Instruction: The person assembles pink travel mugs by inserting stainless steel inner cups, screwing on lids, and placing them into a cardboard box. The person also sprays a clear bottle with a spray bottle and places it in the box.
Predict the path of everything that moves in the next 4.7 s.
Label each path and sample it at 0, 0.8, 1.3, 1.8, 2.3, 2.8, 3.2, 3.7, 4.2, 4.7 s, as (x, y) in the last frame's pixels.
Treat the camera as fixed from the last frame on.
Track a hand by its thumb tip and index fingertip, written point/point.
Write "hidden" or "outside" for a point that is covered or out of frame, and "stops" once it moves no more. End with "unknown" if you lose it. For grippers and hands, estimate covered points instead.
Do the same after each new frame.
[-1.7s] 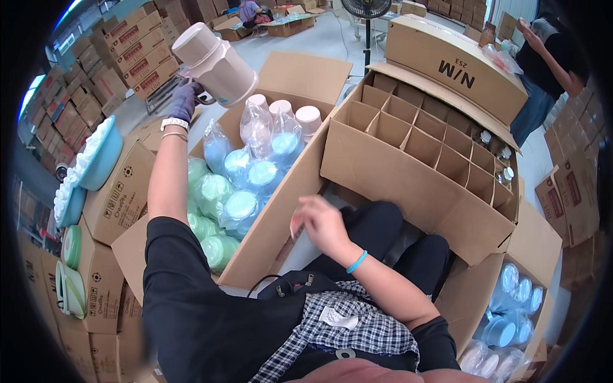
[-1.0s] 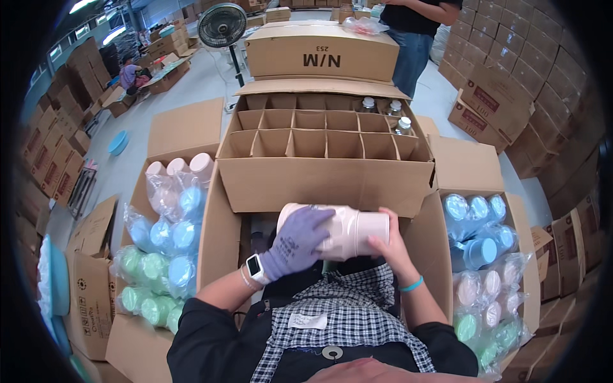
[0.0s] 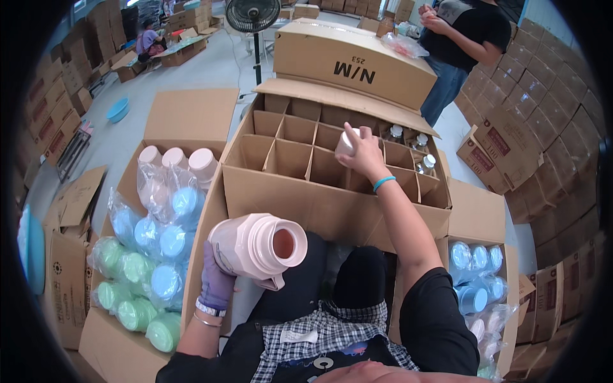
pink thermos shell with handle: (253, 246) (259, 252) (293, 246) (308, 247) (419, 144) (413, 268) (413, 281) (436, 259) (333, 293) (359, 277)
pink round base with black center: (216, 239) (211, 245) (244, 248) (258, 230) (286, 144) (284, 151) stops
silver thermos inner liner: (426, 167) (426, 167) (426, 167) (426, 167) (426, 167) (426, 167) (415, 159) (382, 250) (290, 301) (314, 262)
left hand: (201, 242)/(230, 233) (202, 252)/(226, 236) (242, 268)/(239, 248) (245, 233)/(256, 230) (294, 160)/(287, 143) (405, 161)/(408, 144) (422, 160)/(415, 142) (379, 252)/(396, 172) (272, 318)/(267, 288) (315, 293)/(311, 242)
right hand: (339, 159)/(347, 125) (419, 77)/(450, 55) (349, 237)/(331, 232) (348, 274)/(358, 239) (479, 145)/(492, 116) (386, 257)/(376, 247) (390, 258)/(379, 246) (442, 264)/(430, 250) (370, 275)/(368, 266) (403, 274)/(390, 268)

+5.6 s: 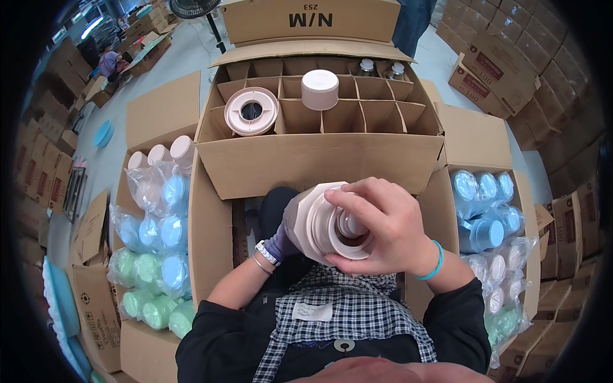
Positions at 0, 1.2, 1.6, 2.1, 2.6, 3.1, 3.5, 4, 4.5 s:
pink thermos shell with handle: (321, 223) (319, 213) (327, 227) (325, 246) (344, 241) (322, 241) (307, 234) (324, 249) (321, 241)
silver thermos inner liner: (350, 225) (351, 202) (375, 225) (364, 268) (394, 239) (371, 243) (331, 232) (373, 262) (371, 243)
left hand: (328, 227)/(334, 190) (344, 234)/(335, 183) (331, 237)/(335, 206) (323, 242)/(336, 223) (324, 247)/(335, 227) (328, 236)/(342, 211) (314, 235)/(319, 199) (323, 244)/(343, 228) (313, 229)/(330, 221)
right hand: (333, 248)/(331, 197) (337, 234)/(333, 183) (359, 228)/(363, 210) (350, 273)/(349, 260) (385, 239)/(386, 221) (356, 249)/(357, 229) (308, 261)/(350, 179) (354, 278)/(349, 257) (358, 254)/(353, 238)

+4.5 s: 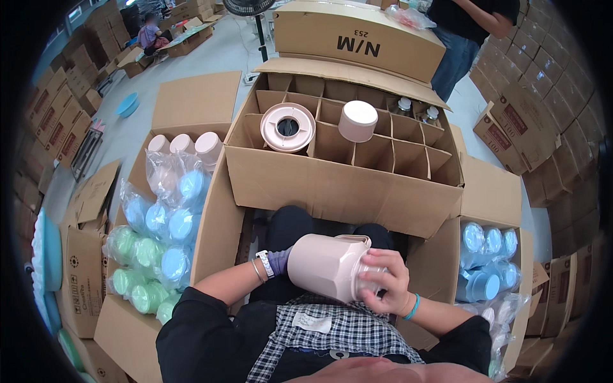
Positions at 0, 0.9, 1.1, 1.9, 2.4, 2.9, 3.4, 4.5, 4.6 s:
pink round base with black center: (287, 126) (287, 126) (287, 126) (291, 123) (349, 164) (357, 171) (341, 182) (326, 202) (333, 202)
silver thermos inner liner: (378, 280) (354, 257) (349, 257) stops
left hand: (324, 254)/(341, 250) (358, 240)/(351, 226) (340, 195)/(333, 161) (280, 135)/(290, 126) (322, 168)/(344, 160) (328, 183)/(345, 172) (335, 195)/(341, 182) (322, 232)/(324, 206) (333, 243)/(322, 199)
right hand: (365, 288)/(365, 273) (478, 353)/(445, 365) (475, 351)/(440, 357) (487, 169)/(449, 129) (381, 159)/(380, 159) (348, 200)/(375, 154) (341, 212)/(347, 188) (333, 236)/(348, 181) (346, 212)/(341, 193)

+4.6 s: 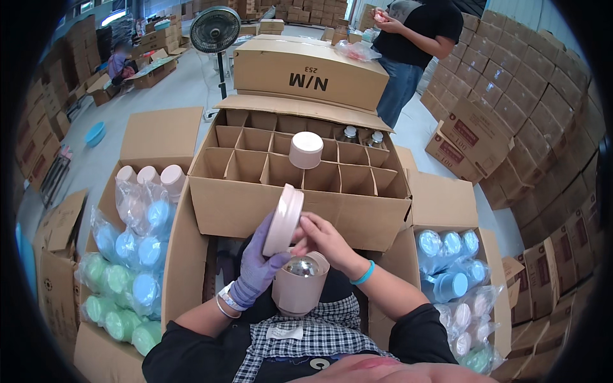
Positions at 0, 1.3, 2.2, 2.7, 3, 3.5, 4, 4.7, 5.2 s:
pink thermos shell with handle: (299, 287) (299, 287) (299, 287) (299, 283) (297, 286) (303, 295) (303, 289) (301, 287) (309, 300)
pink round base with black center: (285, 220) (297, 227) (310, 243) (305, 246) (303, 251) (305, 254) (309, 258) (311, 258) (330, 274)
left hand: (288, 254)/(275, 219) (292, 261)/(283, 225) (300, 278)/(301, 243) (294, 261)/(300, 250) (293, 273)/(299, 262) (321, 282)/(322, 257) (302, 274)/(305, 267) (302, 239)/(306, 232) (312, 272)/(308, 259)
right hand: (297, 227)/(293, 213) (316, 220)/(306, 212) (334, 239)/(332, 222) (317, 263)/(313, 254) (316, 269)/(312, 263) (330, 245)/(319, 255) (332, 268)/(321, 272) (327, 288)/(317, 271) (331, 285)/(322, 253)

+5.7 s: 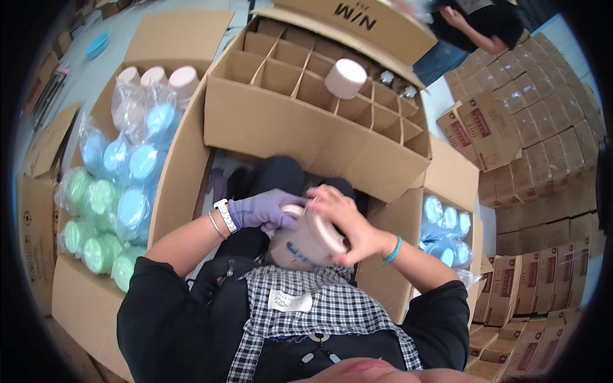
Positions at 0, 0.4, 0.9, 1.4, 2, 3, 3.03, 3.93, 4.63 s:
pink thermos shell with handle: (299, 241) (305, 244) (314, 224) (317, 216) (316, 223) (313, 221) (313, 220) (317, 219) (331, 219)
pink round base with black center: (326, 230) (326, 230) (338, 192) (335, 190) (336, 193) (330, 189) (330, 188) (336, 195) (349, 207)
orange-red fruit piece: hidden (475, 6) (475, 6) (467, 10) (553, 76) hidden hidden hidden hidden
left hand: (298, 228)/(312, 212) (295, 221)/(308, 207) (314, 201)/(314, 176) (311, 200)/(310, 177) (310, 200)/(309, 178) (311, 197)/(312, 177) (311, 198)/(311, 176) (315, 217)/(313, 200) (316, 184)/(315, 169)
right hand: (334, 262)/(311, 204) (330, 265)/(302, 212) (398, 75)/(413, 63) (470, 16)/(469, 11) (478, 117)/(479, 104) (480, 244)/(462, 248) (481, 244)/(462, 246) (333, 207)/(325, 177) (336, 242)/(350, 216)

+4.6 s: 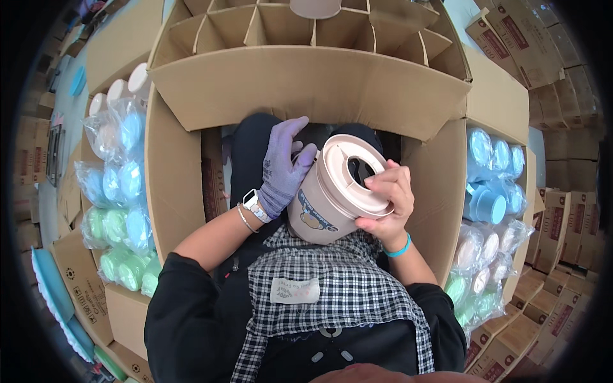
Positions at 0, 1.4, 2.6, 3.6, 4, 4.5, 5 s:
pink thermos shell with handle: (329, 201) (303, 203) (294, 200) (306, 202) (307, 206) (310, 207) (305, 210)
pink round base with black center: (357, 175) (323, 155) (319, 163) (328, 162) (328, 159) (327, 161) (323, 163)
left hand: (309, 145)/(305, 125) (309, 180)/(313, 152) (301, 161)/(294, 151) (313, 157)/(306, 150) (306, 145)/(302, 141) (308, 183)/(310, 170) (311, 172)/(299, 169)
right hand: (341, 230)/(361, 187) (328, 185)/(340, 161) (323, 217)/(334, 188) (368, 191)/(356, 166) (373, 181)/(361, 162) (350, 204)/(346, 170) (347, 204)/(344, 176)

